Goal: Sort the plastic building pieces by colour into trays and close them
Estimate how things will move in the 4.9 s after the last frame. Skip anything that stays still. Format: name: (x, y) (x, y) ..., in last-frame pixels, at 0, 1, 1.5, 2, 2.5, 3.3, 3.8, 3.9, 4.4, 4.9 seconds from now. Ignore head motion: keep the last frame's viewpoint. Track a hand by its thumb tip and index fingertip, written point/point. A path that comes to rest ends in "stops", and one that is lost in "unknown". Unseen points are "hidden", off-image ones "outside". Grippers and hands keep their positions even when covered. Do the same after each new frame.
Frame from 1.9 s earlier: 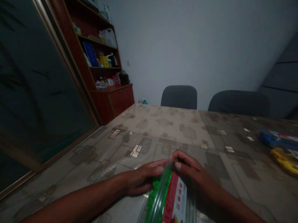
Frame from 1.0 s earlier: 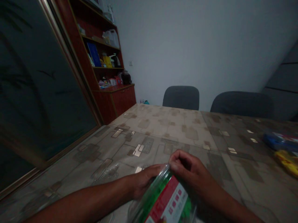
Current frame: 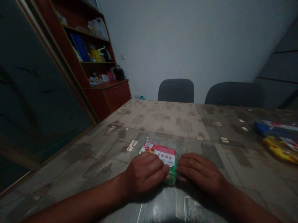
clear plastic tray of green pieces: (158, 160) (161, 158) (161, 158) (162, 157) (161, 158) (161, 158) (160, 158) (160, 157) (169, 151) (168, 154)
left hand: (167, 177)/(172, 173) (154, 164)/(159, 157) (155, 157)/(158, 153) (177, 159)/(170, 157) (182, 160)/(170, 160) (180, 154)/(172, 157) (177, 155)/(176, 157) (177, 154)/(176, 157) (152, 152)/(155, 150) (156, 171)/(162, 165)
right hand: (181, 180)/(173, 174) (183, 167)/(177, 164) (183, 162)/(176, 158) (189, 163)/(181, 156) (189, 164)/(180, 155) (186, 156)/(178, 151) (185, 157)/(176, 153) (185, 156)/(176, 151) (194, 148)/(187, 143) (169, 165)/(167, 164)

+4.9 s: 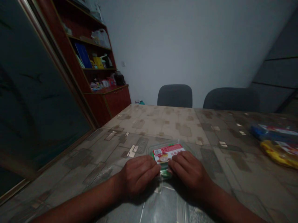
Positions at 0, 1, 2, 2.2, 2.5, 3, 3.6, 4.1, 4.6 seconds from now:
clear plastic tray of green pieces: (168, 159) (175, 162) (178, 159) (181, 161) (174, 154) (171, 153) (175, 156) (180, 154) (184, 150)
left hand: (156, 176)/(162, 170) (168, 173)/(175, 164) (170, 158)/(168, 140) (167, 164)/(167, 137) (168, 164)/(165, 151) (166, 167)/(168, 161) (174, 159)/(178, 154) (184, 150)/(186, 147) (191, 143)/(190, 140)
right hand: (169, 170)/(167, 169) (181, 175)/(173, 166) (192, 165)/(183, 157) (200, 169)/(191, 161) (191, 167)/(183, 163) (180, 169)/(175, 165) (194, 165)/(185, 158) (198, 156)/(189, 147) (201, 148)/(194, 142)

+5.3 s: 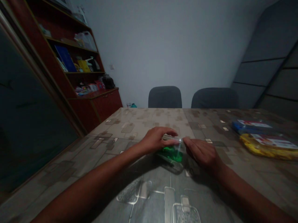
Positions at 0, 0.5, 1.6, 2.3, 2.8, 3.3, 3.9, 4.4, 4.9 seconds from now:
clear plastic tray of green pieces: (170, 152) (161, 161) (160, 156) (167, 160) (168, 161) (168, 157) (166, 153) (166, 151) (166, 148)
left hand: (178, 143)/(177, 136) (173, 164)/(180, 142) (149, 159)/(150, 134) (165, 168)/(154, 133) (164, 168)/(150, 136) (164, 165)/(149, 135) (164, 158)/(149, 133) (162, 158)/(149, 133) (161, 154)/(148, 130)
right hand: (188, 146)/(181, 141) (184, 163)/(176, 157) (185, 158)/(178, 152) (175, 168)/(166, 161) (167, 164)/(161, 157) (164, 155)/(159, 152) (165, 147)/(158, 141) (160, 143)/(155, 142) (156, 142)/(152, 139)

